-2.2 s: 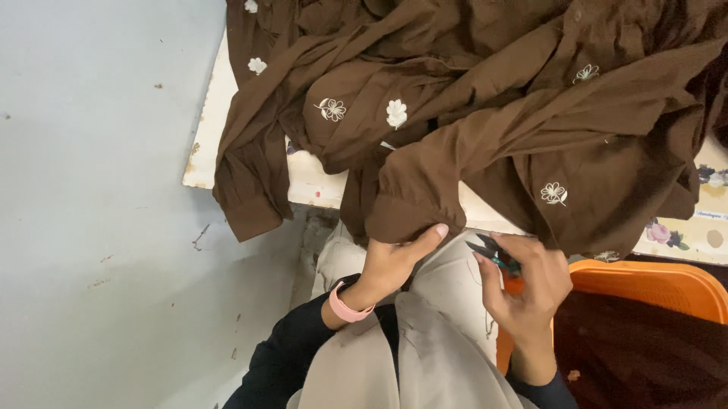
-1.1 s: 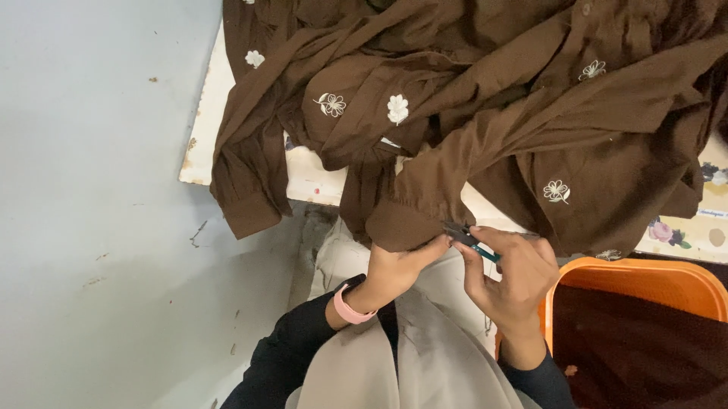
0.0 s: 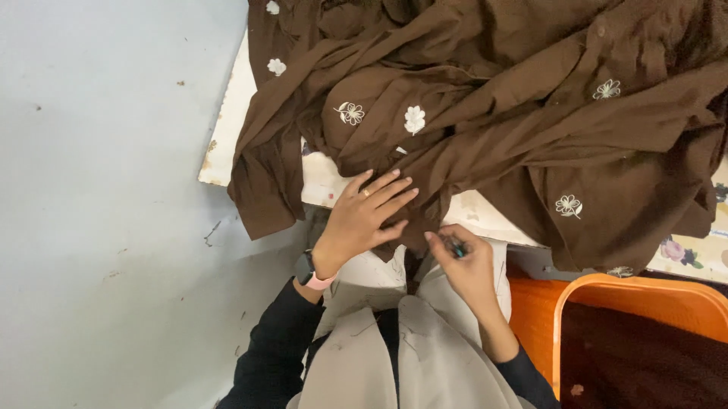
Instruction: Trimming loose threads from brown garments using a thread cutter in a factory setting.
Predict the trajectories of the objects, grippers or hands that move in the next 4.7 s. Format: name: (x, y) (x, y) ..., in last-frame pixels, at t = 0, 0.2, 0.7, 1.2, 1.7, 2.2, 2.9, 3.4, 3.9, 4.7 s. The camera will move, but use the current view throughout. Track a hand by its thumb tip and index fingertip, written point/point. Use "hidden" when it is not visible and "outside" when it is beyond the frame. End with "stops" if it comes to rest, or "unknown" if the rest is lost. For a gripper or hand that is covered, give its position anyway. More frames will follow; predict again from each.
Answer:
teal and black thread cutter: (456, 247) (484, 245) (500, 246) (484, 253) (514, 244) (517, 258) (517, 268) (528, 253) (528, 270) (528, 306)
brown shirt with embroidered flowers: (565, 127) (567, 128) (566, 130) (565, 130) (568, 130) (569, 131) (571, 131) (569, 133) (574, 134) (581, 133)
left hand: (408, 223)/(417, 189) (393, 203)/(390, 214) (392, 221)/(399, 203) (397, 239)/(402, 200) (413, 225)/(413, 214) (426, 214)/(424, 198) (456, 241)/(459, 238) (437, 226)/(455, 214) (465, 263)/(489, 217) (454, 252)/(492, 203)
right hand: (428, 235)/(432, 240) (454, 228)/(459, 228) (475, 230)/(482, 230) (459, 237)/(464, 235) (494, 241)/(494, 235) (491, 243)/(493, 241) (489, 241)/(489, 240) (502, 235)/(506, 233) (485, 236)/(497, 226) (483, 289)/(489, 266)

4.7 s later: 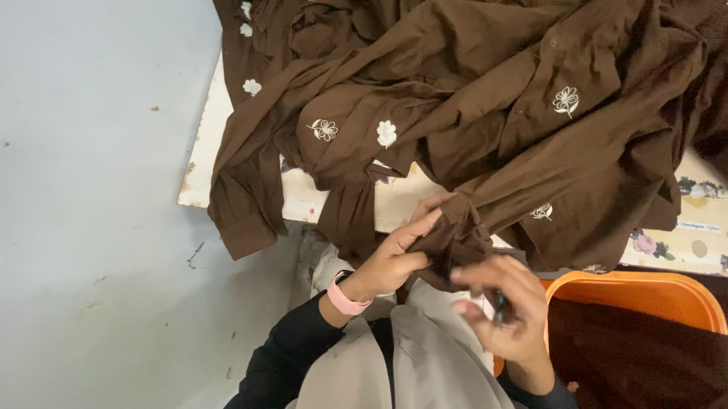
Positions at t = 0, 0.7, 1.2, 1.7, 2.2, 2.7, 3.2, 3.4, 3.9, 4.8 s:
teal and black thread cutter: (499, 307) (481, 258) (480, 250) (505, 243) (472, 236) (469, 234) (465, 233) (466, 235) (461, 233) (498, 248)
left hand: (430, 258)/(462, 208) (435, 264)/(471, 229) (435, 254)/(468, 225) (438, 289)/(456, 227) (437, 285)/(448, 220) (438, 279)/(461, 222) (437, 277)/(458, 221) (435, 277)/(459, 220) (428, 274)/(458, 223) (416, 264)/(439, 213)
right hand: (456, 293)/(461, 270) (469, 247)/(476, 251) (471, 242)/(478, 244) (475, 229)/(476, 225) (485, 239)/(482, 235) (472, 240)/(482, 233) (490, 239)/(473, 236) (493, 242)/(474, 236) (491, 242)/(471, 234) (474, 244)/(501, 228)

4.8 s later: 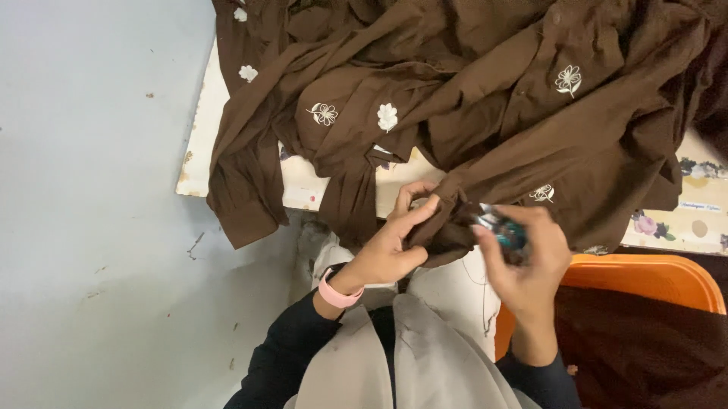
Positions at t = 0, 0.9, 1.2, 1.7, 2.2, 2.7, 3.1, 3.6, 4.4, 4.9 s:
teal and black thread cutter: (504, 229) (485, 249) (558, 260) (486, 270) (429, 202) (414, 255) (407, 344) (451, 370) (430, 343) (467, 290)
brown shirt with embroidered flowers: (539, 118) (543, 124) (539, 121) (535, 119) (519, 111) (510, 108) (526, 121) (542, 127) (528, 131) (536, 127)
left hand: (420, 248)/(444, 196) (420, 254)/(457, 213) (401, 239)/(402, 180) (316, 200)/(351, 173) (321, 210)/(308, 168) (325, 208)/(320, 195) (413, 272)/(403, 264) (436, 323)/(444, 314) (402, 304)/(409, 300) (378, 278)/(373, 271)
right hand: (480, 226)/(507, 209) (468, 230)/(463, 225) (580, 259)/(528, 258) (456, 264)/(444, 257) (395, 185)/(407, 196) (393, 216)/(410, 224) (414, 300)/(412, 297) (450, 336)/(446, 334) (424, 312)/(420, 295) (423, 279)/(425, 258)

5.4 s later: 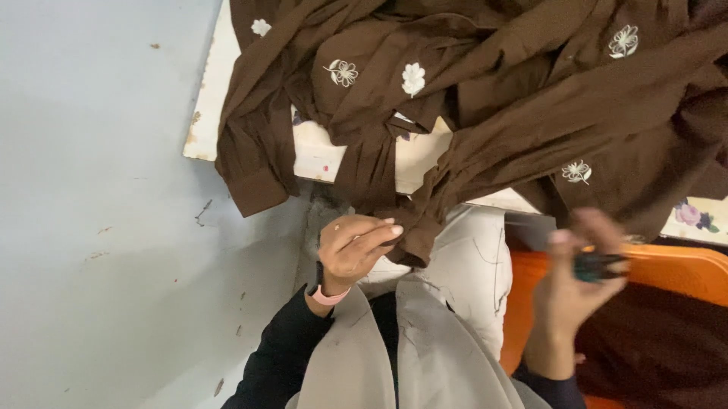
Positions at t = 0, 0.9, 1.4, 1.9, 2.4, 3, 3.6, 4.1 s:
teal and black thread cutter: (596, 266) (563, 257) (580, 250) (489, 262) (525, 260) (522, 265) (509, 260) (510, 260)
brown shirt with embroidered flowers: (582, 91) (585, 85) (589, 88) stops
left hand: (393, 234)/(397, 227) (430, 247)/(441, 245) (429, 269)/(439, 271) (448, 265)/(439, 254) (461, 242)/(460, 238) (468, 256)/(479, 254) (457, 249)/(472, 250) (457, 259)/(467, 253)
right hand: (547, 226)/(559, 232) (530, 230)/(537, 209) (537, 243)/(514, 234) (452, 233)/(445, 238) (483, 238)/(485, 233) (482, 240)/(484, 239) (490, 254)/(506, 245) (483, 262)/(493, 248)

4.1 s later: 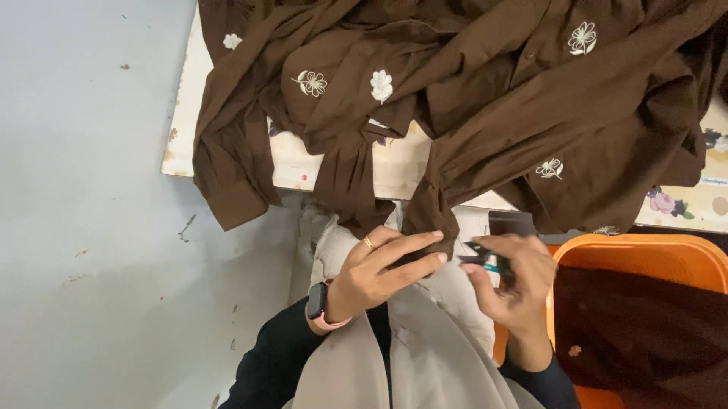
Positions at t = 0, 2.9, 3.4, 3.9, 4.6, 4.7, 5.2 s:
teal and black thread cutter: (487, 260) hidden (614, 200) (585, 232) (579, 289) (564, 287) (523, 248)
brown shirt with embroidered flowers: (548, 86) hidden (422, 17) (420, 53) (416, 62) (417, 60) (427, 66)

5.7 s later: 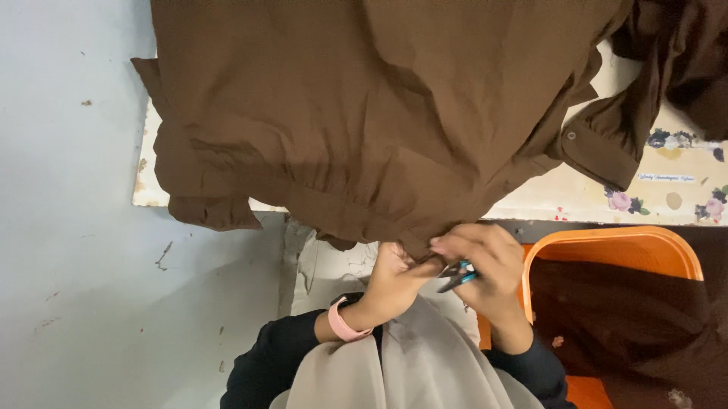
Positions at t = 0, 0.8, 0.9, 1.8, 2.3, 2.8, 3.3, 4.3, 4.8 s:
teal and black thread cutter: (460, 276) (465, 249) (462, 248) (537, 248) (466, 221) (551, 175) (661, 117) (457, 230) (412, 212)
brown shirt with embroidered flowers: (381, 89) (386, 88) (385, 89) (391, 92) (384, 84) (456, 99) (419, 93) (427, 92) (418, 96)
left hand: (446, 258)/(445, 235) (440, 262)/(440, 257) (440, 264)/(439, 262) (375, 224)/(364, 203) (333, 221)/(306, 208) (253, 207)/(244, 190) (184, 86)/(161, 77) (356, 161)/(353, 184) (365, 203)/(366, 229)
right hand: (445, 239)/(440, 246) (453, 248)/(459, 240) (452, 247)/(460, 239) (543, 254)/(527, 228) (464, 229)/(482, 188) unknown

